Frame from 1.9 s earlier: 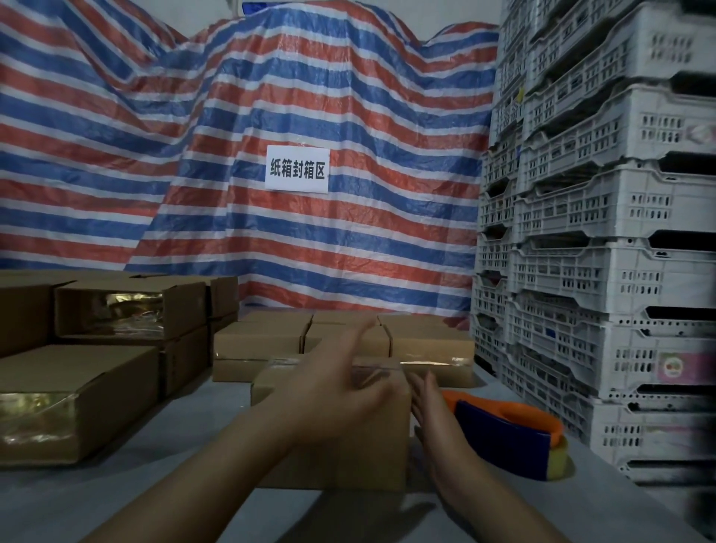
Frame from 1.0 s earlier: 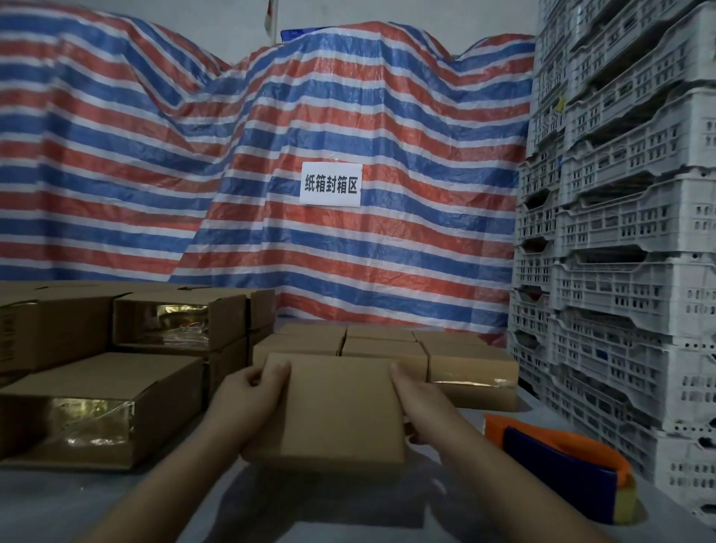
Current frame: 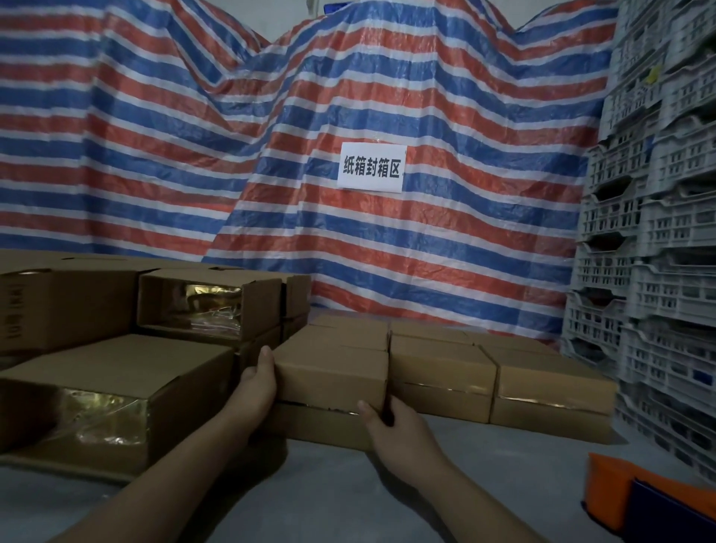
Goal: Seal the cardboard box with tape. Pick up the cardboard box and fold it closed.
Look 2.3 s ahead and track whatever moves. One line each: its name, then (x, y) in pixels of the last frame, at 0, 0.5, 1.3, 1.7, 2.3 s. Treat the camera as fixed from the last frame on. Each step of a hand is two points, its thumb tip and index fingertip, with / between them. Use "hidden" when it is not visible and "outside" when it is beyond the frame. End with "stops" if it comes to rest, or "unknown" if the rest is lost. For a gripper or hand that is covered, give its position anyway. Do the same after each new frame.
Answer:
taped brown cardboard box: (327, 394) (326, 391) (298, 374) stops
brown cardboard box with printed flap: (62, 306) (62, 306) outside outside (144, 276)
left hand: (262, 345)/(260, 368) (280, 350)/(270, 338) outside outside (44, 177)/(71, 181)
right hand: (359, 395)/(361, 388) (391, 369)/(385, 388) outside/(26, 244) (3, 282)/(3, 279) (218, 206)/(203, 210)

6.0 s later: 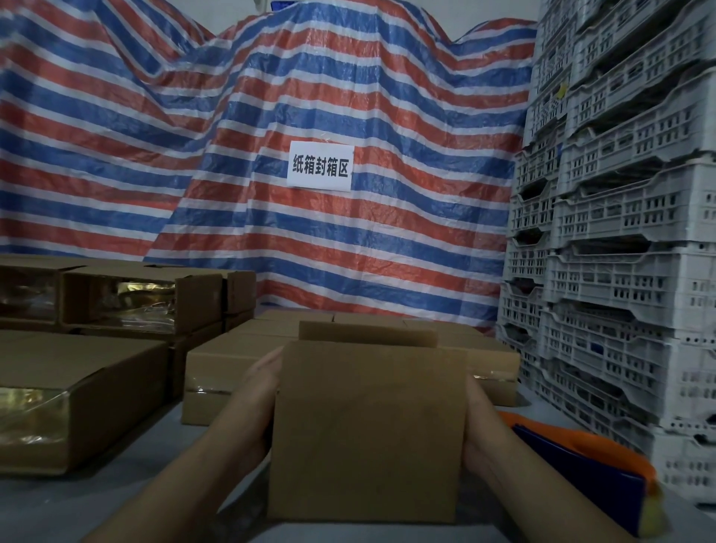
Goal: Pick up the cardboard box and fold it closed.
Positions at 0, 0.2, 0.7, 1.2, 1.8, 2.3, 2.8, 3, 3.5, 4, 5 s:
brown cardboard box with printed flap: (367, 425) (369, 424) (374, 431) (373, 433) (375, 436) (373, 436) (375, 437) (376, 444) (375, 455) (382, 453) (386, 469)
left hand: (290, 361)/(307, 359) (275, 314)/(333, 349) (322, 350)/(338, 359) (313, 357)/(324, 349) (311, 354)/(325, 348) (306, 356)/(315, 370) (359, 330)/(362, 342) (436, 391)/(415, 348) (423, 414)/(414, 362) (424, 413)/(402, 368) (429, 427)/(399, 384)
right hand: (429, 365)/(420, 391) (427, 373)/(420, 393) (424, 362)/(414, 380) (418, 367)/(405, 361) (425, 367)/(407, 359) (419, 362)/(401, 361) (419, 364)/(405, 357) (419, 365)/(405, 357) (393, 369)/(391, 385) (410, 349)/(402, 379) (507, 424)/(554, 462)

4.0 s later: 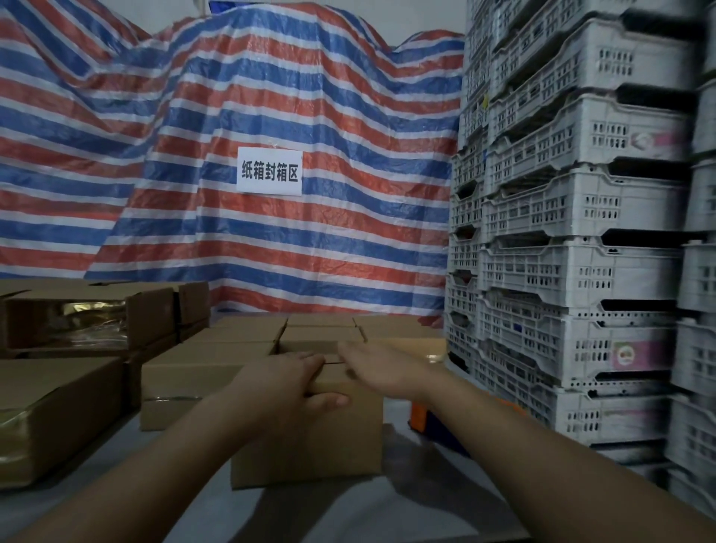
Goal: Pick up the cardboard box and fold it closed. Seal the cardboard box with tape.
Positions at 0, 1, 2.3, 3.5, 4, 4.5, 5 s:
orange and blue tape dispenser: (439, 425) (449, 422) (304, 324) (315, 335) (292, 342) stops
left hand: (349, 393)/(335, 359) (349, 403)/(331, 372) (271, 305)/(288, 315) (225, 333)/(234, 330) (221, 350)/(216, 366) (237, 384)/(234, 402) (241, 378)/(229, 404)
right hand: (338, 343)/(335, 369) (421, 396)/(457, 420) (316, 267)/(322, 303) (320, 280)/(333, 310) (299, 304)/(304, 319) (293, 317)/(300, 331) (296, 317)/(302, 327)

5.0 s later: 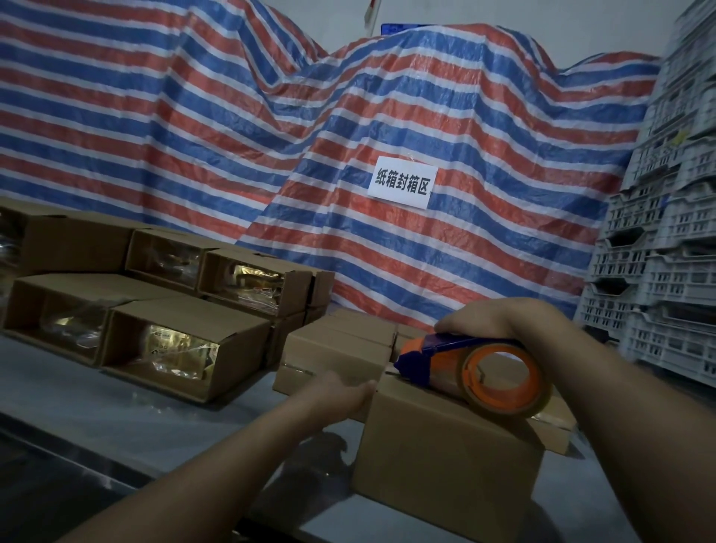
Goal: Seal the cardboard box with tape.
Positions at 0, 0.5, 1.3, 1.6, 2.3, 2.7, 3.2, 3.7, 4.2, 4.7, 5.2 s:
brown cardboard box with printed flap: (450, 452) (449, 454) (467, 457) (470, 467) (480, 472) (479, 467) (477, 465) (480, 472) (474, 467) (473, 468) (476, 458)
orange and blue tape dispenser: (478, 371) (475, 371) (558, 410) (556, 411) (603, 442) (634, 437) (662, 485) (617, 490) (596, 512) outside outside
left hand: (370, 375)/(353, 395) (398, 358)/(383, 380) (412, 342)/(402, 351) (478, 427)/(455, 383) (534, 447)/(479, 413) (545, 463)/(500, 422) (551, 476)/(542, 411) (551, 475)/(539, 409) (553, 472)/(538, 405) (552, 470)/(528, 417) (438, 369)/(430, 355)
right hand: (436, 333)/(437, 345) (436, 326)/(445, 343) (502, 350)/(519, 369) (503, 348)/(524, 374) (544, 367)/(547, 394) (572, 361)/(600, 400) (591, 397)/(626, 451) (588, 448)/(617, 458) (594, 497)/(604, 496) (485, 321)/(476, 322) (495, 345)/(475, 352)

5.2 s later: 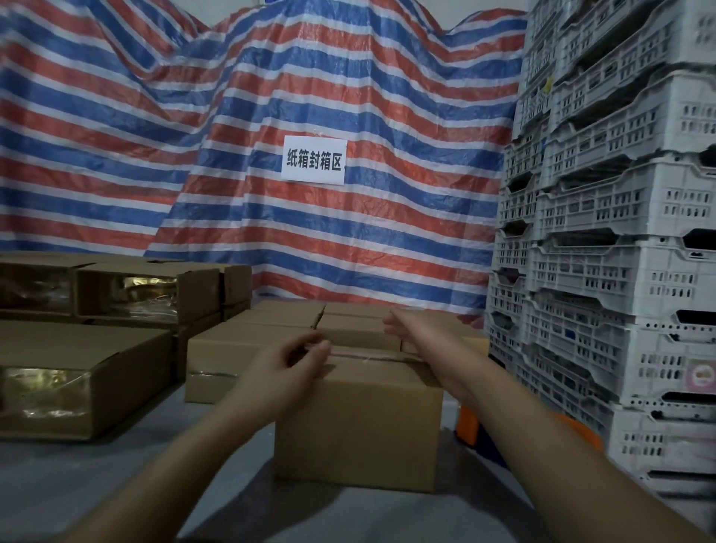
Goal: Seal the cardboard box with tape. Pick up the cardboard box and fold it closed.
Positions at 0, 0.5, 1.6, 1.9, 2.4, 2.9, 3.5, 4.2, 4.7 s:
brown cardboard box with printed flap: (360, 416) (355, 419) (361, 390) (358, 388) (353, 364) (347, 367) (350, 364) (353, 363) (345, 355)
left hand: (332, 340)/(330, 327) (310, 382)/(318, 365) (316, 335)/(318, 363) (334, 379)/(301, 336) (337, 362)/(314, 330) (333, 361)/(309, 331) (342, 371)/(319, 330) (339, 370)/(319, 324) (326, 338)/(313, 307)
right hand: (388, 303)/(375, 314) (427, 354)/(425, 336) (400, 347)/(388, 363) (383, 388)/(422, 347) (377, 372)/(388, 343) (369, 369)/(398, 333) (371, 366)/(399, 333) (370, 365)/(407, 325) (375, 327)/(390, 308)

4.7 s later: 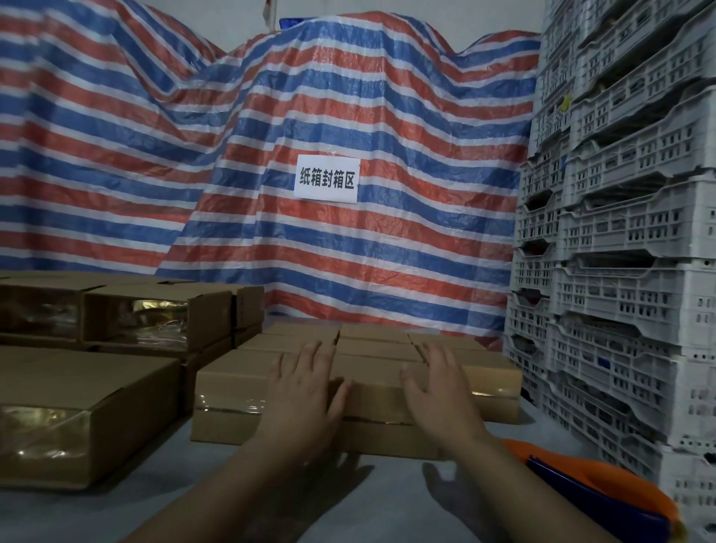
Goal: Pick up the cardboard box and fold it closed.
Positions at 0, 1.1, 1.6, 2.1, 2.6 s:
brown cardboard box with printed flap: (378, 403) hidden hidden hidden (317, 398)
brown cardboard box with plastic-wrapped contents: hidden outside outside outside (126, 294)
left hand: (348, 373)/(333, 337) outside outside outside (92, 179)/(104, 215)
right hand: (402, 361)/(417, 339) outside outside outside (233, 226)/(221, 227)

